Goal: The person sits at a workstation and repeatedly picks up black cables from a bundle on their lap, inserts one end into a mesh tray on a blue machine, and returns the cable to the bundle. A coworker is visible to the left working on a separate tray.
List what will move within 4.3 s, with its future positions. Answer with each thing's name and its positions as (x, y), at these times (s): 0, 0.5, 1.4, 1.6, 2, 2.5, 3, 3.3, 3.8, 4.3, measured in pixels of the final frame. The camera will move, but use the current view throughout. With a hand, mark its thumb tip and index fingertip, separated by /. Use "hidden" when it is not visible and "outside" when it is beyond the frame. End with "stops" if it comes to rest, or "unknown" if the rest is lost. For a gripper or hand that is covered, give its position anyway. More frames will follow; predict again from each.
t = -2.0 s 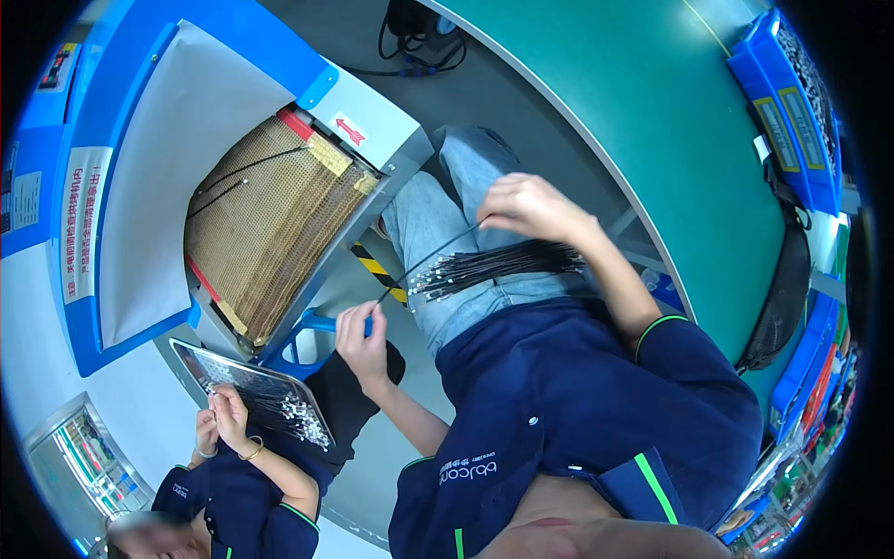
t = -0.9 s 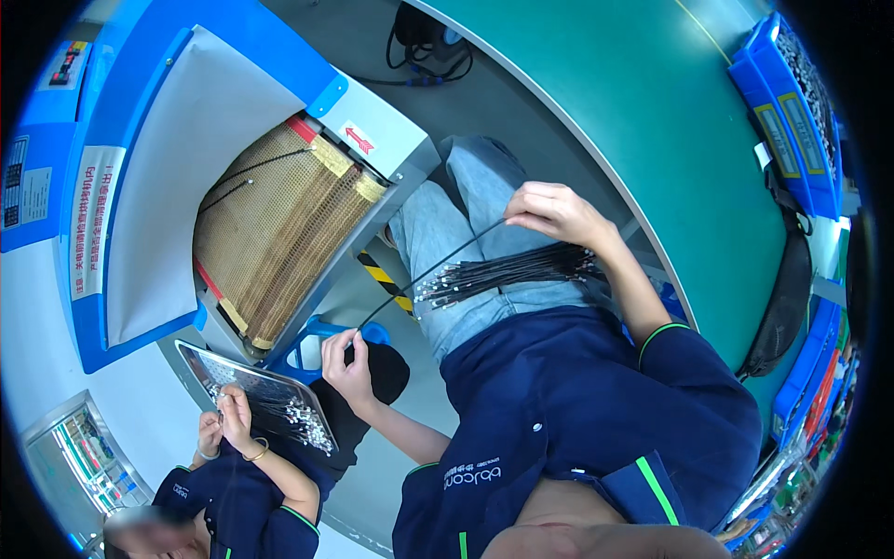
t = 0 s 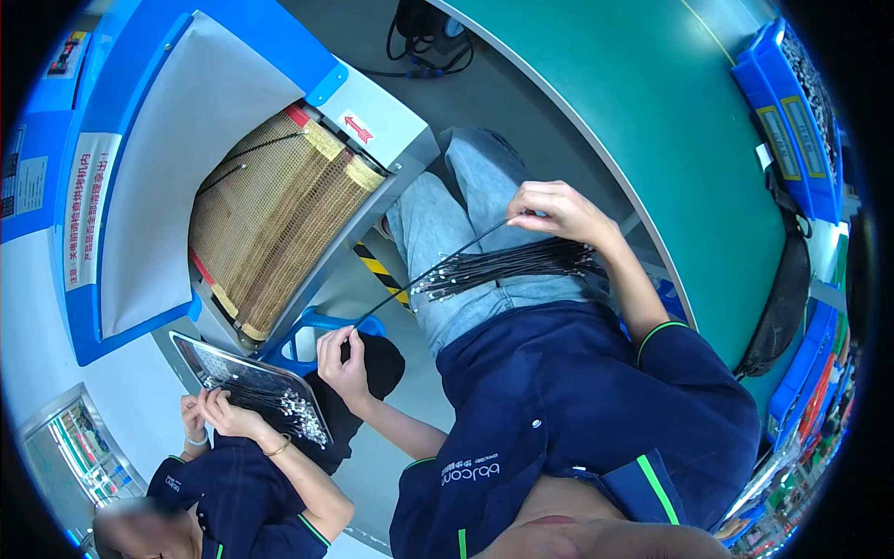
black cable with metal connectors: (426, 271) (427, 276) (336, 208) (312, 204) (286, 196) (260, 201) stops
left hand: (351, 331)/(347, 328) (355, 332)/(350, 332) (278, 235)/(274, 230) (251, 232)/(247, 229) (242, 223)/(237, 219) (321, 249)/(311, 234) (421, 284)/(414, 266) (429, 283)/(421, 265) (440, 280)/(437, 264) (443, 283)/(441, 269)
right hand: (514, 224)/(514, 216) (516, 230)/(514, 222) (457, 195)/(458, 187) (406, 190)/(407, 181) (363, 185)/(361, 173) (406, 442)/(373, 454) (665, 513)/(650, 503) (699, 507)/(704, 495) (695, 525)/(718, 537) (509, 265)/(503, 257)

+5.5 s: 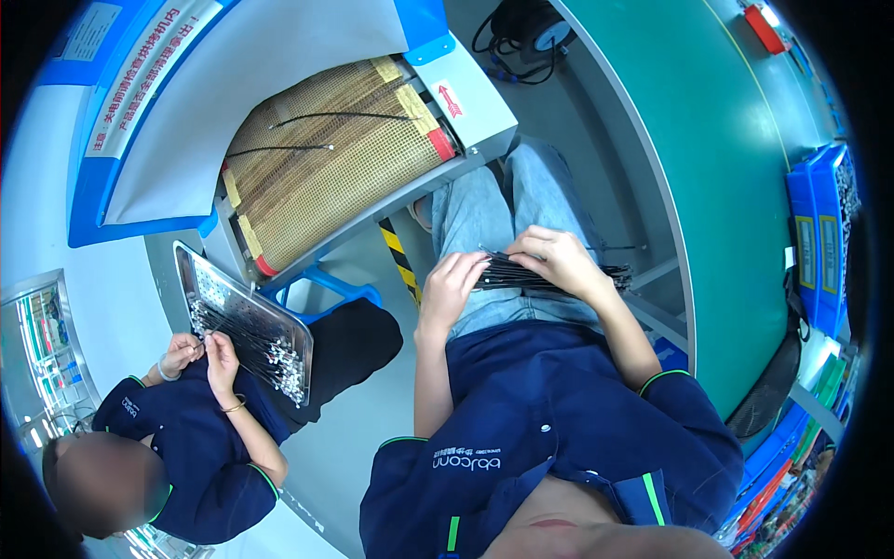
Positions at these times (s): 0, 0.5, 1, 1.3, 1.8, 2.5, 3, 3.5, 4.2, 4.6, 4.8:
black cable with metal connectors: (559, 252) (553, 242) (563, 244) (565, 239) (567, 243) (516, 241) (510, 239) (511, 248) (512, 256) (466, 217) (409, 183)
left hand: (483, 264)/(483, 256) (494, 273)/(491, 266) (494, 272)/(489, 264) (488, 262)/(487, 250) (486, 269)/(487, 258) (425, 275)/(423, 269) (389, 283)/(386, 280) (385, 288)/(383, 285) (383, 287)/(380, 283) (364, 242)/(361, 237) (324, 200)/(320, 196)
right hand: (515, 260)/(512, 251) (510, 266)/(507, 257) (506, 269)/(502, 261) (507, 266)/(505, 257) (511, 265)/(509, 255) (551, 241)/(549, 233) (569, 233)/(568, 223) (571, 245)/(570, 238) (572, 254)/(573, 247) (555, 224)/(558, 218) (507, 199)/(510, 192)

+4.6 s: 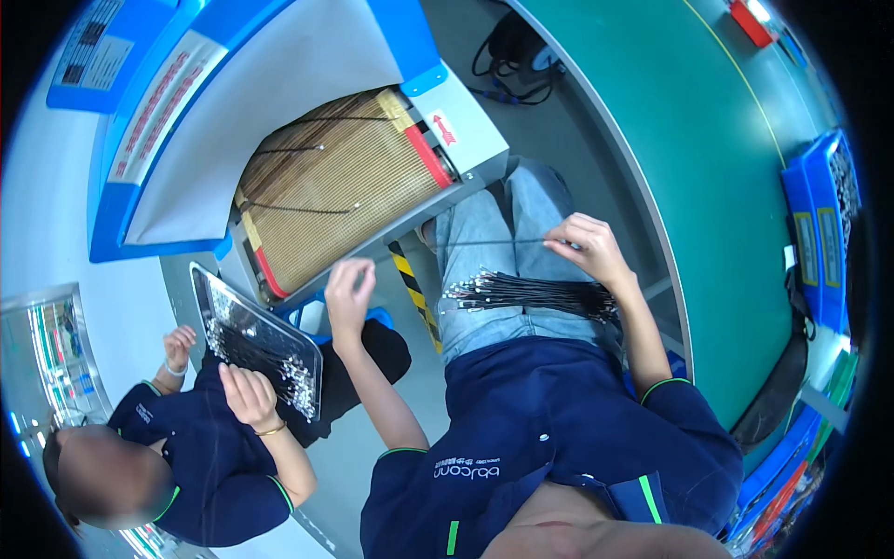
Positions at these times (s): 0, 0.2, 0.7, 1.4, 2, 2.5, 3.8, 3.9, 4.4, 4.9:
black cable with metal connectors: (454, 243) (399, 214) (345, 181) (339, 169) stops
left hand: (369, 269)/(366, 264) (330, 230)/(327, 227) (301, 193)/(297, 187) (395, 291)/(411, 257) (438, 287)/(438, 269) (477, 301)/(472, 280) (499, 306)/(494, 297) (499, 303)/(497, 294) (494, 303)/(492, 296) (492, 301)/(490, 294)
right hand: (548, 244)/(550, 237) (501, 223)/(503, 216) (442, 209)/(443, 187) (543, 290)/(545, 281) (539, 290)/(538, 283) (529, 291)/(526, 282) (510, 302)/(508, 295) (511, 299)/(511, 292) (517, 292)/(518, 283) (507, 297)/(505, 289)

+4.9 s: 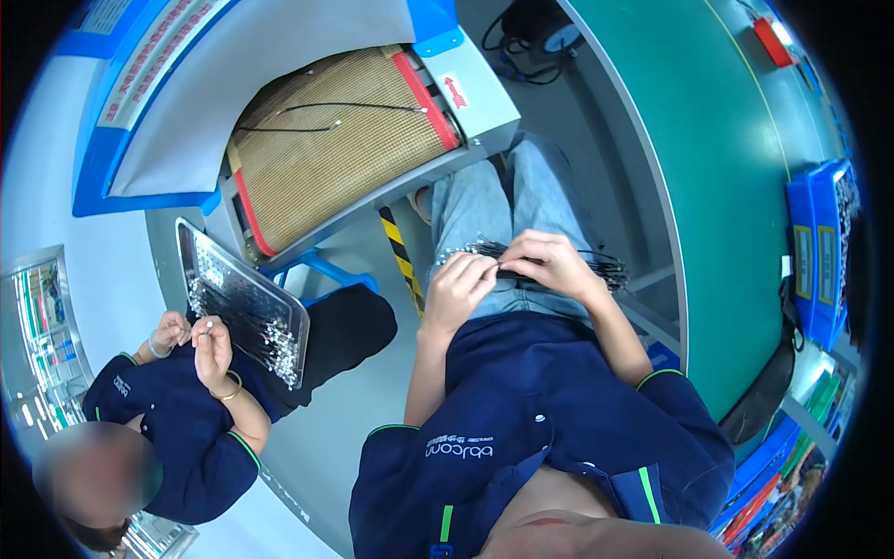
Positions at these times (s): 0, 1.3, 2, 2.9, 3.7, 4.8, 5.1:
black cable with metal connectors: (556, 263) (492, 231) (479, 232) (478, 246) (474, 251) (467, 262) (469, 258)
left hand: (491, 271)/(490, 263) (402, 268)/(400, 264) (376, 277)/(373, 273) (372, 288)/(369, 284) (369, 293)/(366, 289) (363, 298)/(360, 294) (362, 292)/(359, 288)
right hand: (507, 268)/(506, 259) (569, 231)/(568, 220) (563, 230)/(562, 218) (558, 235)/(556, 224) (556, 236)/(555, 223) (554, 251)/(556, 243) (556, 253)/(556, 245)

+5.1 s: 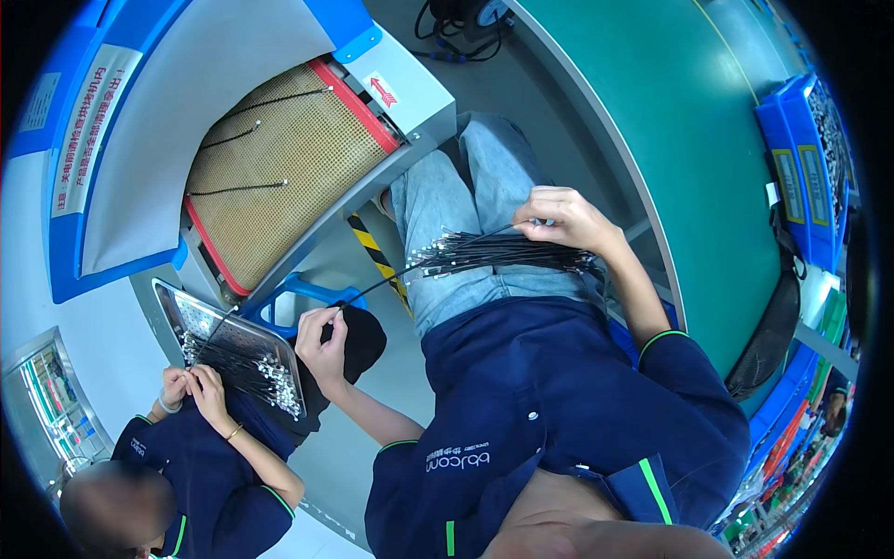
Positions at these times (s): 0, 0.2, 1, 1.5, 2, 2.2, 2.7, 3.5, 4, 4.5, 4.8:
black cable with metal connectors: (423, 261) (408, 255) (284, 148) (289, 123) stops
left hand: (337, 312)/(332, 310) (330, 302)/(326, 299) (245, 187)/(242, 184) (234, 170)/(214, 154) (413, 255)/(408, 237) (424, 256)/(422, 238) (445, 260)/(445, 253) (458, 264)/(452, 253) (451, 260)/(448, 253) stops
right hand: (521, 231)/(519, 223) (517, 225)/(512, 218) (405, 163)/(402, 152) (413, 175)/(406, 158) (519, 244)/(522, 235) (517, 246)/(521, 238) (480, 253)/(475, 245) (471, 260)/(463, 250) (472, 255)/(469, 246) (473, 251)/(466, 243) (472, 250)/(463, 242)

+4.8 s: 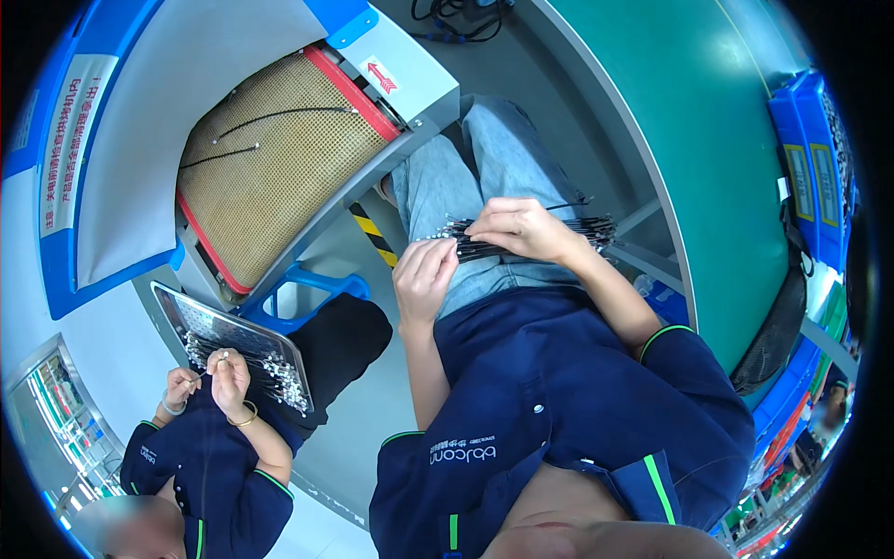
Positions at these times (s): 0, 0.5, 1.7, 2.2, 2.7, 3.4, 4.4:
black cable with metal connectors: (525, 214) (448, 227) (437, 231) (441, 234) (420, 189) (298, 147) (295, 134)
left hand: (452, 247)/(451, 241) (389, 264)/(386, 259) (357, 282)/(352, 281) (355, 284)/(351, 282) (331, 235)/(326, 231) (236, 175)/(233, 172) (429, 239)/(426, 221)
right hand: (480, 240)/(471, 232) (520, 207)/(520, 198) (532, 198)/(535, 191) (540, 205)/(541, 199) (527, 175)/(530, 169) (380, 144)/(381, 134) (516, 227)/(512, 215)

